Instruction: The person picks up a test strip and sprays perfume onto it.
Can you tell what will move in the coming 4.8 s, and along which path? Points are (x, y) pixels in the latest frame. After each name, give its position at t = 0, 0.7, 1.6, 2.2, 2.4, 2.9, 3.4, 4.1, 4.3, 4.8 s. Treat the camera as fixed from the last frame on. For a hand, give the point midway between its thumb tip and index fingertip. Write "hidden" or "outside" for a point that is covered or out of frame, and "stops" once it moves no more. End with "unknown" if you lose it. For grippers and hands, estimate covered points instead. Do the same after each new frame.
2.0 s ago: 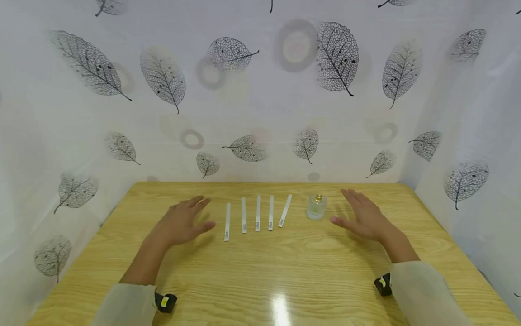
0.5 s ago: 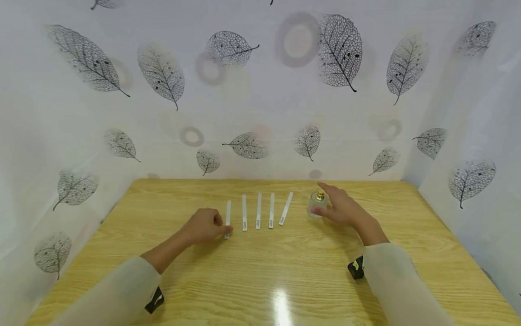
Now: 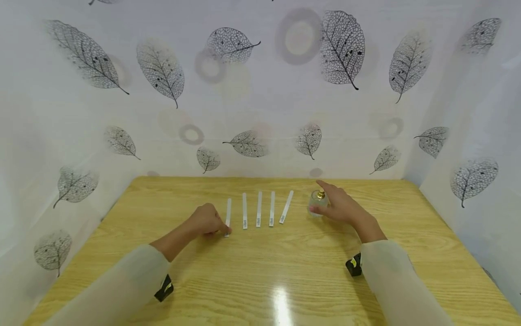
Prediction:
glass perfume bottle with gold nozzle: (318, 202) (318, 202) (317, 201) (315, 196) (314, 195) (313, 191) (312, 189) (308, 185) stops
white paper test strip: (229, 217) (226, 217) (225, 217) (225, 217) (226, 216) (226, 216) (226, 216) (221, 205) (222, 202) (239, 193)
left hand: (223, 233) (219, 232) (219, 231) (219, 231) (220, 231) (220, 232) (221, 231) (219, 213) (221, 210) (237, 200)
right hand: (314, 194) (313, 197) (313, 193) (313, 182) (311, 181) (309, 182) (308, 181) (303, 179) (304, 177) (304, 174)

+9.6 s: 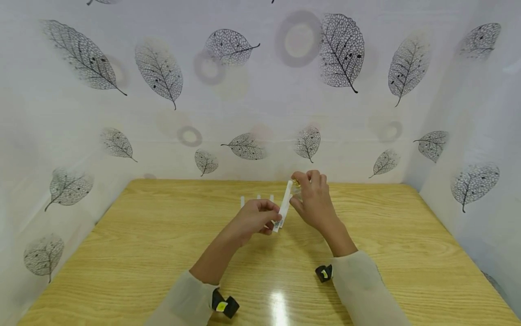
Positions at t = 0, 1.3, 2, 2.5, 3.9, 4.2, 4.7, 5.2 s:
white paper test strip: (284, 203) (271, 196) (235, 193) (224, 197) (220, 202) (224, 196) stops
left hand: (281, 216) (270, 206) (234, 199) (220, 203) (214, 211) (215, 209) (229, 213) (238, 226)

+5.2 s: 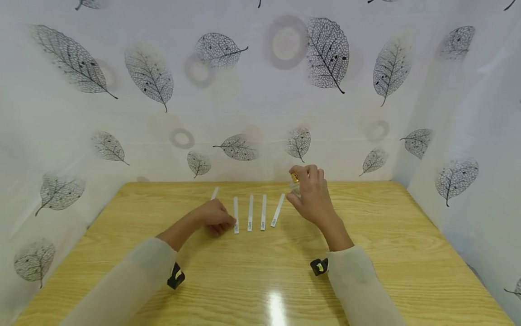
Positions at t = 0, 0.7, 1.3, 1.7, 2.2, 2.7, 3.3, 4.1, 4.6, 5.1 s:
white paper test strip: (236, 215) (236, 215) (234, 213) (232, 212) (230, 211) (230, 211) (229, 212) (233, 204) (241, 197) (249, 192)
left hand: (230, 226) (233, 230) (223, 228) (220, 228) (216, 226) (217, 226) (218, 225) (222, 214) (230, 208) (241, 204)

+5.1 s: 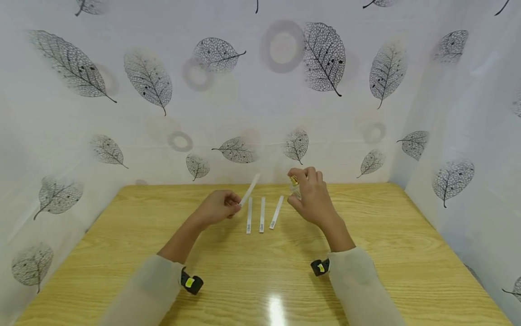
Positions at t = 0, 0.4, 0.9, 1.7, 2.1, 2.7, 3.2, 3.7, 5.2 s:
white paper test strip: (247, 194) (259, 192) (268, 193) (274, 196) (278, 196) (278, 198) (277, 198) (277, 197) (269, 196)
left hand: (240, 206) (252, 206) (262, 208) (267, 211) (270, 213) (270, 214) (270, 214) (271, 213) (264, 211)

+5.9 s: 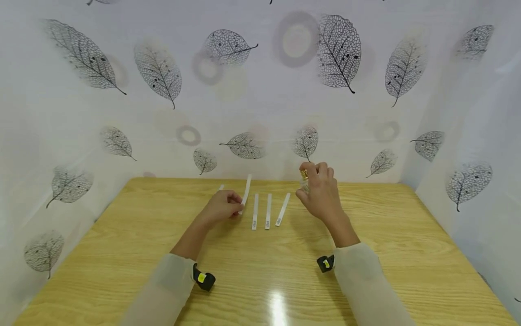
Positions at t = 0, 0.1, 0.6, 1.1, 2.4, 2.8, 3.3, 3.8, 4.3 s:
white paper test strip: (245, 195) (241, 196) (228, 199) (230, 200) (231, 193) stops
left hand: (242, 206) (238, 206) (227, 209) (227, 209) (230, 206) (241, 213) (252, 224) (253, 227) (242, 221)

